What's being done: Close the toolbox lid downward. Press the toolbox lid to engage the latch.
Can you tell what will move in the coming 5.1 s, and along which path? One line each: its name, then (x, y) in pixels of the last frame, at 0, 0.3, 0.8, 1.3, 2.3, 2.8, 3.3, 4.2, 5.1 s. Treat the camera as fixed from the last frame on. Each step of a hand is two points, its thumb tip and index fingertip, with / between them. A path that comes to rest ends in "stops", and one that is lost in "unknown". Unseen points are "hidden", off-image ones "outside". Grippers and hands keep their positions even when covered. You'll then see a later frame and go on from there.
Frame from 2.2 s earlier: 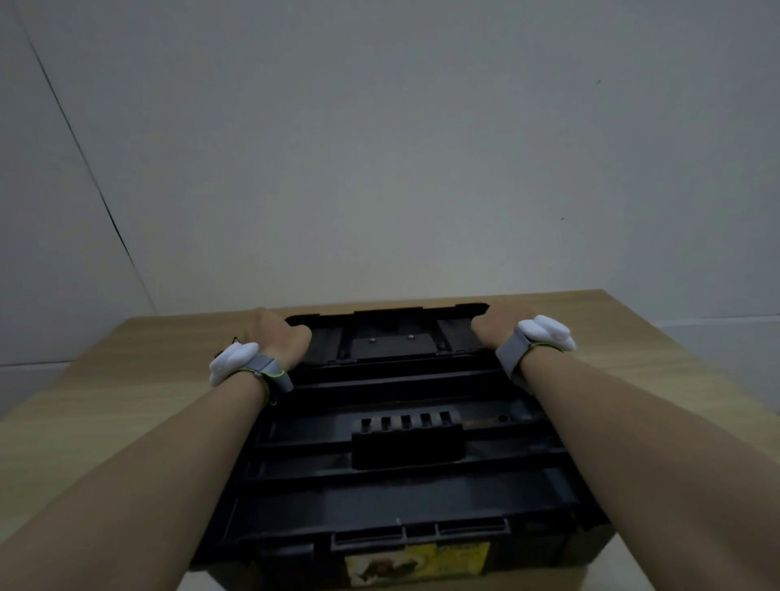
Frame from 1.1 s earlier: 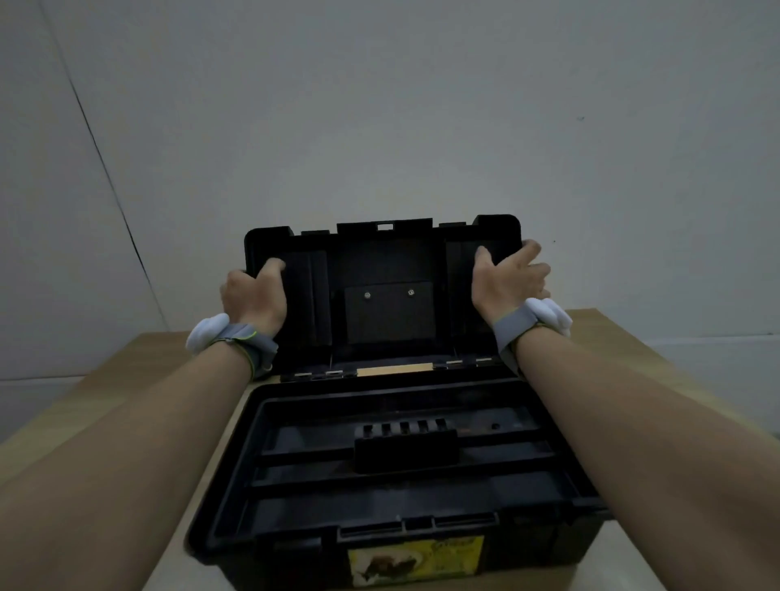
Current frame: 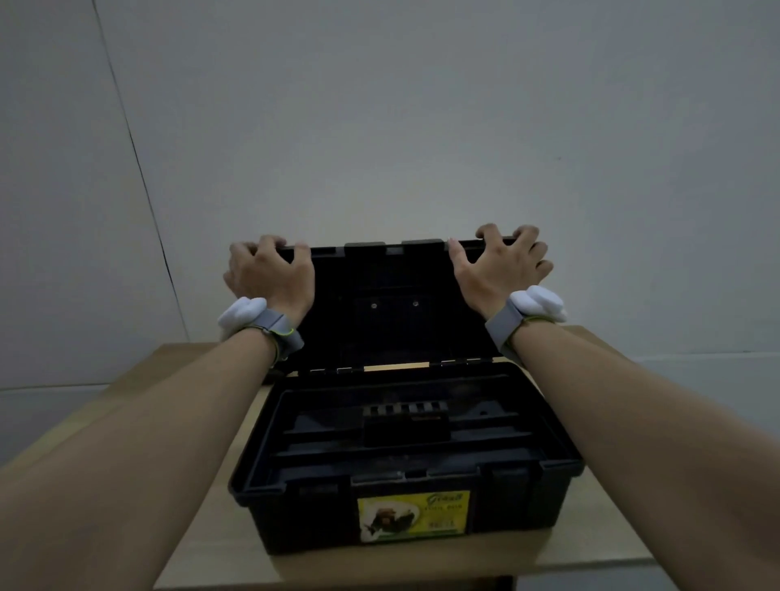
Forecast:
black and yellow toolbox: (402, 408) (405, 411) (404, 414) (407, 428) (415, 464) (416, 459) (420, 458) (421, 457) (419, 450)
left hand: (298, 240)/(283, 243) (336, 254)/(311, 254) (335, 270)/(308, 287) (336, 317)/(304, 300) (340, 402)/(307, 378) (341, 439)/(309, 408) (345, 446)/(317, 415) stops
right hand: (452, 239)/(477, 246) (451, 240)/(483, 248) (469, 256)/(483, 264) (466, 290)/(490, 294) (475, 391)/(509, 362) (474, 425)/(509, 389) (477, 435)/(515, 400) (481, 438)/(518, 402) (477, 432)/(514, 398)

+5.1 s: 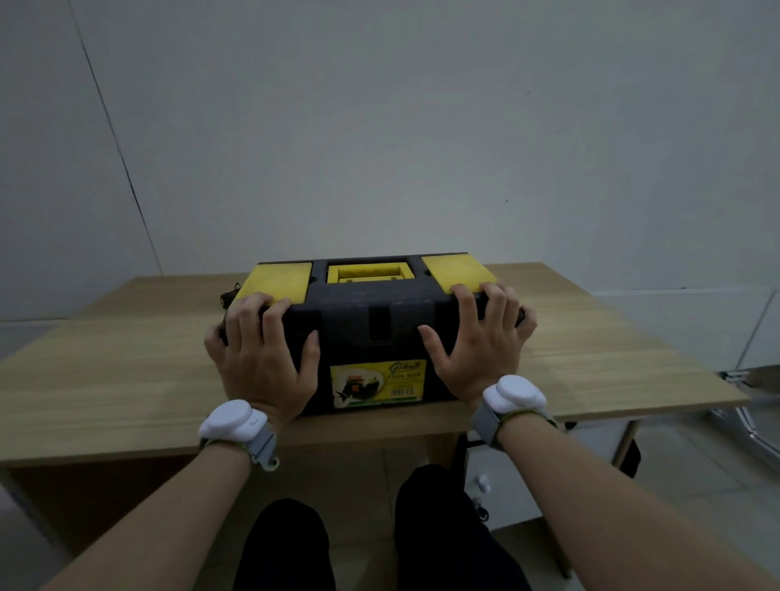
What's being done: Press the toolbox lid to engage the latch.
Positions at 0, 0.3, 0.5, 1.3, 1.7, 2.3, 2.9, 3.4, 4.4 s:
black and yellow toolbox: (375, 329) (376, 326) (376, 324) (373, 318) (369, 308) (366, 303) stops
left hand: (309, 327)/(279, 300) (309, 324)/(279, 298) (309, 324)/(280, 296) (309, 315)/(280, 290) (307, 308)/(280, 282) (306, 302)/(280, 278) stops
right hand: (428, 314)/(462, 289) (427, 311)/(462, 287) (427, 310)/(462, 287) (422, 305)/(456, 283) (417, 297)/(450, 277) (413, 293)/(444, 272) (409, 291)/(440, 268) stops

